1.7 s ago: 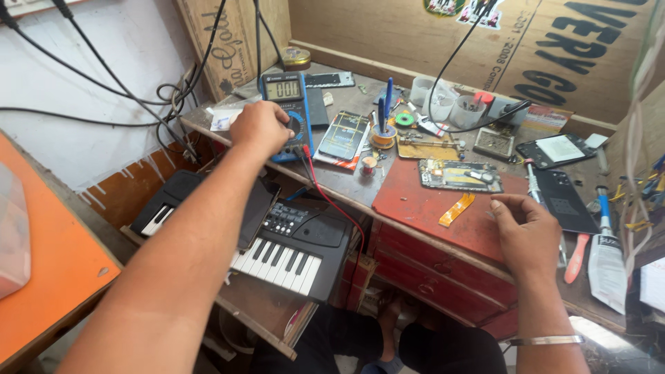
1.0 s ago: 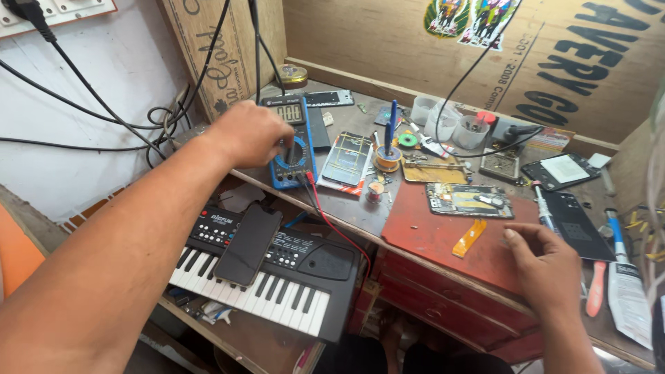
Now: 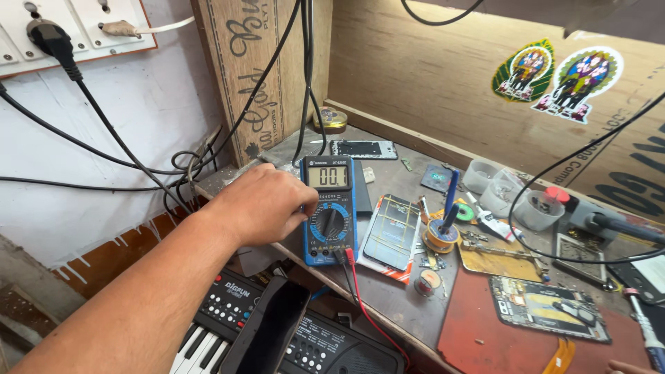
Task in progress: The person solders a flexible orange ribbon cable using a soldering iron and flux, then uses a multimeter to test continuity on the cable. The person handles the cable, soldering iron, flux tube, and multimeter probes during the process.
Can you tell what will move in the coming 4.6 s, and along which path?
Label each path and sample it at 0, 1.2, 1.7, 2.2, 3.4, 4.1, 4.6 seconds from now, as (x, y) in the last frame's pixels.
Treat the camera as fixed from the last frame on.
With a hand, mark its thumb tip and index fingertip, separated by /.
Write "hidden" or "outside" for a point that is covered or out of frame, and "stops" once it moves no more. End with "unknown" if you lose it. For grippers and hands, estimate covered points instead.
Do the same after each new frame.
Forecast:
left hand: (301, 219)/(302, 215) (294, 208)/(303, 198) (291, 214)/(292, 206) (289, 209)/(295, 200) (334, 220)/(333, 210) (322, 166)/(297, 130) (317, 193)/(315, 156)
right hand: (592, 335)/(594, 340) (616, 351)/(615, 347) (613, 339)/(602, 327) (610, 345)/(610, 343) outside (358, 277)/(357, 262) (389, 254)/(381, 240)

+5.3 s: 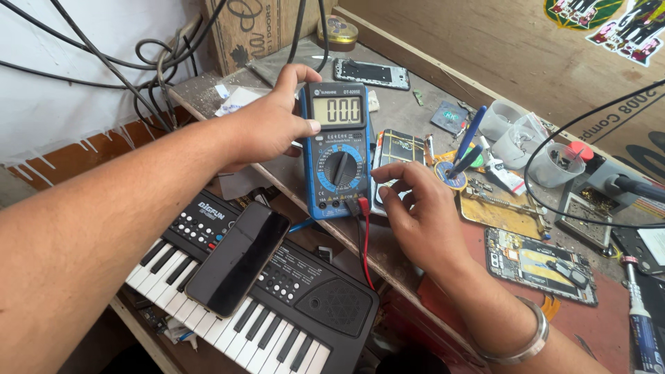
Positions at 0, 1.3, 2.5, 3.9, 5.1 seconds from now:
left hand: (319, 127)/(320, 83) (318, 152)/(321, 79) (314, 153)/(317, 76) stops
right hand: (384, 191)/(378, 175) (339, 173)/(347, 154) (341, 184)/(357, 154) (341, 186)/(345, 160) (340, 187)/(345, 160)

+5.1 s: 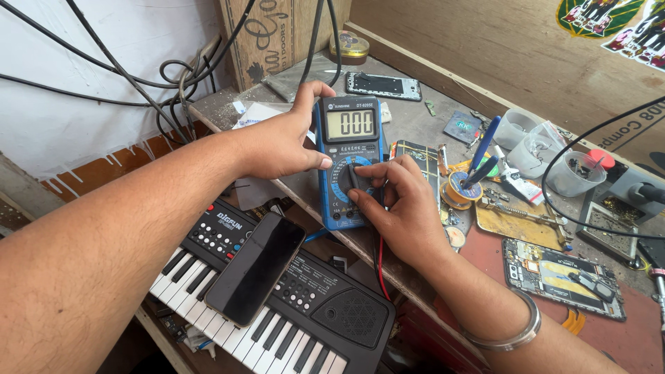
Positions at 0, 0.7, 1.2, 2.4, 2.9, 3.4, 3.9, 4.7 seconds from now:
right hand: (353, 198)/(358, 172) (354, 198)/(359, 172) (354, 198)/(359, 172) (349, 187)/(366, 181) (347, 176)/(368, 190) stops

